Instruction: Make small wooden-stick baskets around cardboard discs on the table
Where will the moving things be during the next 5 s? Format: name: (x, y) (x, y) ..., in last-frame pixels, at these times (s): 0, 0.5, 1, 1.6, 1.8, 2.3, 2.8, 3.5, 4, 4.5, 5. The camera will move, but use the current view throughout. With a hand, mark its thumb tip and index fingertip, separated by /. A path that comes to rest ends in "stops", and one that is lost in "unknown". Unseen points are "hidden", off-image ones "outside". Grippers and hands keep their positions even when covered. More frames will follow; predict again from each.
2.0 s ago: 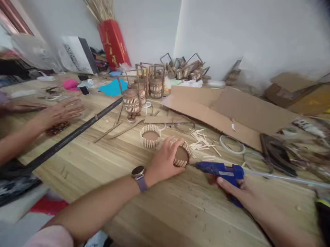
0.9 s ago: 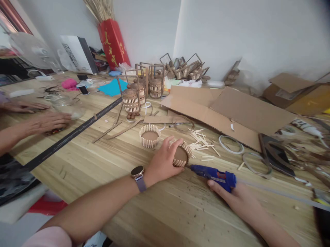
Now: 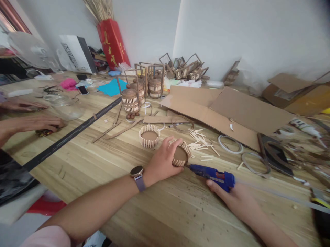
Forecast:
blue hot glue gun: (216, 177) (220, 185) (206, 203) (206, 203) (206, 203) (206, 203) (206, 203) (206, 203) (206, 203) (212, 185) (226, 171)
short wooden stick: (206, 160) (206, 160) (206, 160) (204, 161) (199, 164) (188, 166) (187, 164) (187, 164) hidden hidden hidden
right hand: (206, 179)/(202, 180) (219, 183)/(216, 203) (215, 185)/(227, 198) (207, 158)/(207, 163) (199, 163)/(198, 166) (190, 165)/(187, 169) (190, 162)/(188, 163) (189, 163)/(187, 161) (215, 219)/(217, 218) (220, 197)/(219, 195) (215, 179)/(209, 178)

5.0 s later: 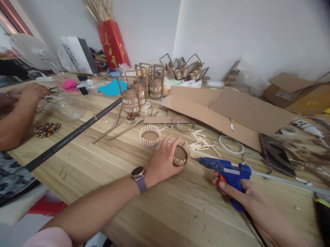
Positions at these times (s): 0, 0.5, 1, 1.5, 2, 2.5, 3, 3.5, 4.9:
blue hot glue gun: (228, 172) (218, 179) (216, 179) (216, 179) (214, 193) (212, 210) (209, 207) stops
short wooden stick: (208, 162) (208, 162) (208, 162) (208, 162) (208, 162) (208, 162) (208, 162) (207, 159) (185, 167)
right hand: (216, 180)/(210, 178) (208, 182)/(201, 176) stops

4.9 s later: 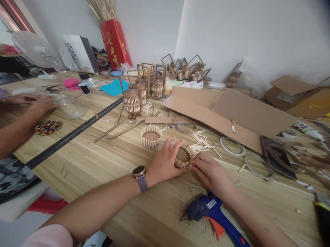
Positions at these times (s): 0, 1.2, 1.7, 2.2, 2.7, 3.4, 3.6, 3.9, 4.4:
blue hot glue gun: (209, 208) (209, 208) (209, 200) (229, 168) (224, 181) (219, 180) stops
right hand: (191, 164)/(186, 168) (214, 195)/(223, 203) (221, 215)/(225, 219) (222, 178)/(221, 181) (214, 184)/(209, 181) (207, 182)/(204, 184) (207, 183)/(203, 182) (208, 183)/(203, 180) (208, 182)/(204, 179)

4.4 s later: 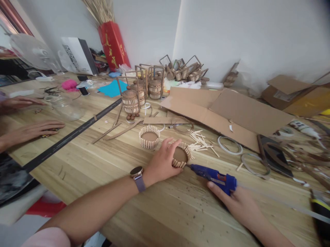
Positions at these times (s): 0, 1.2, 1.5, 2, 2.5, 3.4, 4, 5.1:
blue hot glue gun: (218, 178) (202, 199) (202, 199) (202, 199) (202, 199) (202, 199) (202, 199) (229, 174)
short wooden stick: (240, 167) (218, 170) (212, 170) (187, 167) (186, 165) (186, 166) hidden hidden
right hand: (206, 181)/(202, 178) (233, 167)/(234, 168) (215, 169)/(214, 173) (191, 164)/(186, 168) (190, 164)/(186, 163) (191, 165)/(186, 163) (207, 219)/(210, 216) (219, 179)/(216, 183)

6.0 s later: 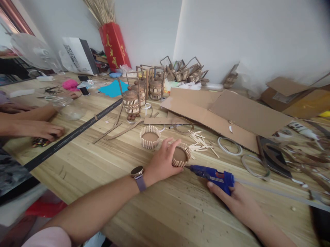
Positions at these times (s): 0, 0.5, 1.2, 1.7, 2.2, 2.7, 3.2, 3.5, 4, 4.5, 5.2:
blue hot glue gun: (216, 177) (215, 177) (216, 177) (212, 199) (205, 205) stops
short wooden stick: hidden hidden hidden hidden hidden (206, 146) (190, 167) (188, 166) (186, 171) (184, 176) (189, 161)
right hand: (206, 181)/(202, 181) (206, 181)/(204, 185) (207, 181)/(203, 179) (212, 201)/(219, 230) (216, 154)/(216, 158) (207, 146)/(205, 148) (192, 166)/(190, 170) (192, 164)/(188, 169) (191, 165)/(192, 167) (195, 173)/(190, 178) (197, 161)/(188, 163)

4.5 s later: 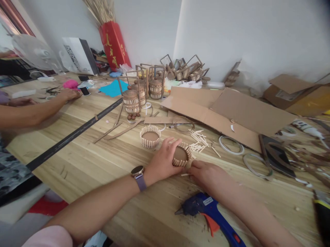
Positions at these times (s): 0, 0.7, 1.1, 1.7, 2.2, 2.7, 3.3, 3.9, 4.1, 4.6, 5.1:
short wooden stick: (185, 175) (189, 161) (186, 163) hidden hidden hidden hidden hidden hidden hidden hidden
right hand: (196, 172)/(191, 177) (197, 161)/(189, 162) (193, 161)/(186, 162) (189, 164)/(185, 165) (187, 165)/(187, 159) (186, 162)/(181, 163) (190, 162)/(188, 164) (190, 163)/(189, 164) (191, 162)/(188, 163) (190, 162)/(186, 163) (189, 162)/(187, 166)

